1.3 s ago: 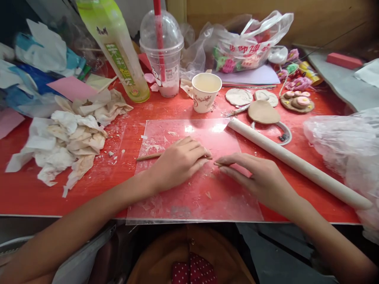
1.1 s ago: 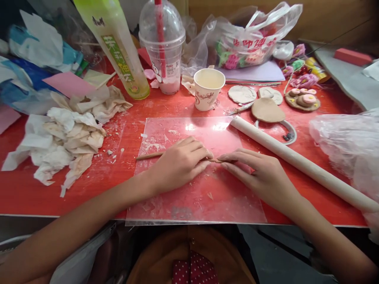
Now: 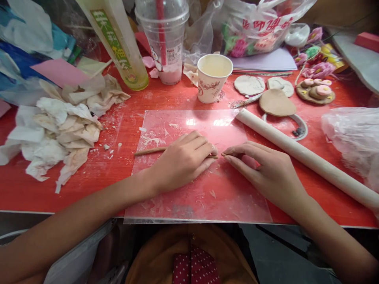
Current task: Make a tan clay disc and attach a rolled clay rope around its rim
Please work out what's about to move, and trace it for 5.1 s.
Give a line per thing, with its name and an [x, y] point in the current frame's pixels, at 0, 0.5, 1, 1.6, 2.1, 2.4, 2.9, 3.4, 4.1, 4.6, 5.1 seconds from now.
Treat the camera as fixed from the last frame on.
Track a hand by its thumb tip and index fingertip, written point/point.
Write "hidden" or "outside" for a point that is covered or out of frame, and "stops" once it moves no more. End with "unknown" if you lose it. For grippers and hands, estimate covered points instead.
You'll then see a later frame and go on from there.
long tan clay rope: [175, 149] [174, 149] [174, 150] [176, 151] [197, 152] [198, 153] [196, 153] [193, 153] [208, 158] [196, 152] [192, 153]
left hand: [215, 159]/[212, 159] [217, 162]/[212, 157] [216, 162]/[211, 155] [220, 162]/[215, 161] [218, 188]/[226, 155] [212, 178]/[224, 147] [154, 155]/[150, 150] [144, 165]/[141, 159] [203, 159]/[201, 153] [174, 117]/[177, 105] [172, 126]/[173, 111]
right hand: [229, 157]/[225, 158] [224, 158]/[219, 159] [226, 158]/[222, 154] [226, 158]/[219, 151] [249, 146]/[241, 137] [237, 164]/[232, 152] [245, 160]/[240, 154] [249, 163]/[245, 159] [220, 162]/[218, 158] [206, 181]/[206, 146] [208, 181]/[209, 141]

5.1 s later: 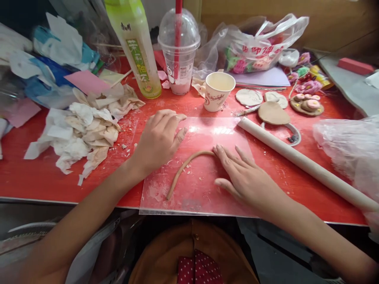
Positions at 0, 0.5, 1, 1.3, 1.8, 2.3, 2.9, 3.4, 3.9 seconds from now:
long tan clay rope: [201, 152] [201, 153] [207, 153] [207, 154] [203, 156] [205, 157] [211, 158] [210, 158] [197, 157]
left hand: [185, 129]/[186, 117] [192, 142]/[194, 132] [208, 155]/[208, 147] [219, 157]/[214, 156] [212, 160]/[215, 156] [212, 161]/[219, 150] [215, 161]/[213, 154] [217, 159]/[211, 158] [199, 123]/[198, 130]
right hand: [214, 178]/[216, 143] [223, 174]/[220, 148] [225, 163]/[222, 150] [222, 158]/[219, 154] [229, 151]/[222, 147] [221, 153]/[218, 136] [226, 158]/[220, 159] [223, 160]/[218, 163] [200, 200]/[201, 159]

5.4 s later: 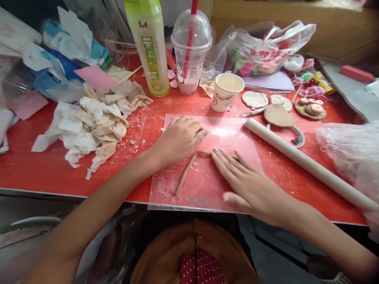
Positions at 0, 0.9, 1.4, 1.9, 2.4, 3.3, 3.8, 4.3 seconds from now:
long tan clay rope: [203, 153] [206, 155] [207, 151] [206, 156] [205, 152] [205, 149] [216, 149] [208, 152]
left hand: [206, 133]/[199, 136] [206, 137]/[201, 138] [207, 140]/[202, 140] [208, 140]/[203, 139] [207, 142]/[203, 139] [206, 140]/[204, 137] [215, 165]/[221, 146] [214, 137]/[219, 117]
right hand: [214, 192]/[210, 152] [225, 192]/[220, 154] [224, 181]/[223, 144] [239, 178]/[243, 134] [217, 179]/[213, 147] [213, 169]/[215, 137] [240, 170]/[240, 141] [224, 180]/[224, 145]

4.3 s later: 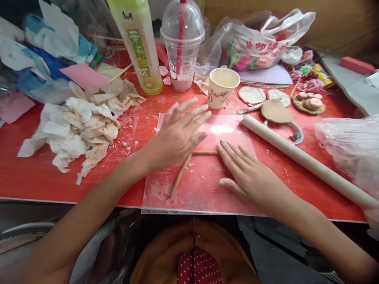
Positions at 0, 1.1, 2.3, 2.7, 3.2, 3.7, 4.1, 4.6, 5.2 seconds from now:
long tan clay rope: [204, 152] [209, 154] [209, 154] [218, 156] [213, 154] [213, 156] [214, 158] [208, 160] [205, 158]
flat tan clay disc: [277, 111] hidden [219, 171] [217, 180] stops
left hand: [208, 137]/[215, 116] [207, 145]/[209, 137] [225, 159]/[225, 154] [216, 169]/[214, 160] [206, 156]/[201, 154] [211, 160]/[207, 157] [210, 163]/[207, 158] [193, 160]/[192, 154] [201, 162]/[199, 162]

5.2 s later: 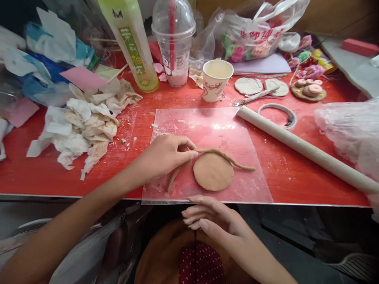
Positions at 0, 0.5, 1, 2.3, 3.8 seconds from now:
long tan clay rope: [201, 151] [203, 151] [208, 152] [213, 150] [213, 151]
left hand: [196, 153]/[195, 154] [197, 152]/[201, 153] [216, 152]/[215, 150] [210, 148]/[211, 150] [210, 150]/[211, 151]
right hand: [199, 221]/[189, 205] [177, 208]/[165, 186] [180, 194]/[169, 201] [237, 168]/[236, 161] [236, 192]/[242, 172]

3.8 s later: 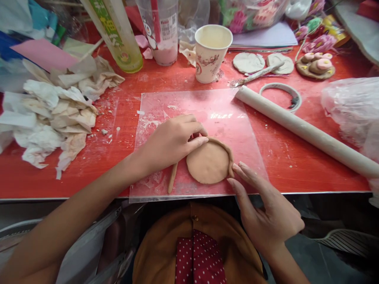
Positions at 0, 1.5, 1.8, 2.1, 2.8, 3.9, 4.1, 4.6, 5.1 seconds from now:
long tan clay rope: [208, 140] [202, 139] [198, 140] [191, 140] [193, 144] stops
left hand: [204, 138]/[206, 140] [197, 134]/[202, 133] [179, 147]/[177, 137] [181, 151]/[178, 149] [189, 164]/[191, 150] [188, 144]/[193, 139] [187, 150]/[195, 143] [186, 159]/[198, 157] [190, 177]/[201, 168]
right hand: [234, 184]/[242, 163] [233, 195]/[238, 169] [246, 171]/[270, 123] [216, 148]/[204, 117] [215, 152]/[202, 131] [172, 194]/[155, 216] [174, 197]/[156, 215] [192, 205]/[185, 220] [218, 197]/[217, 212]

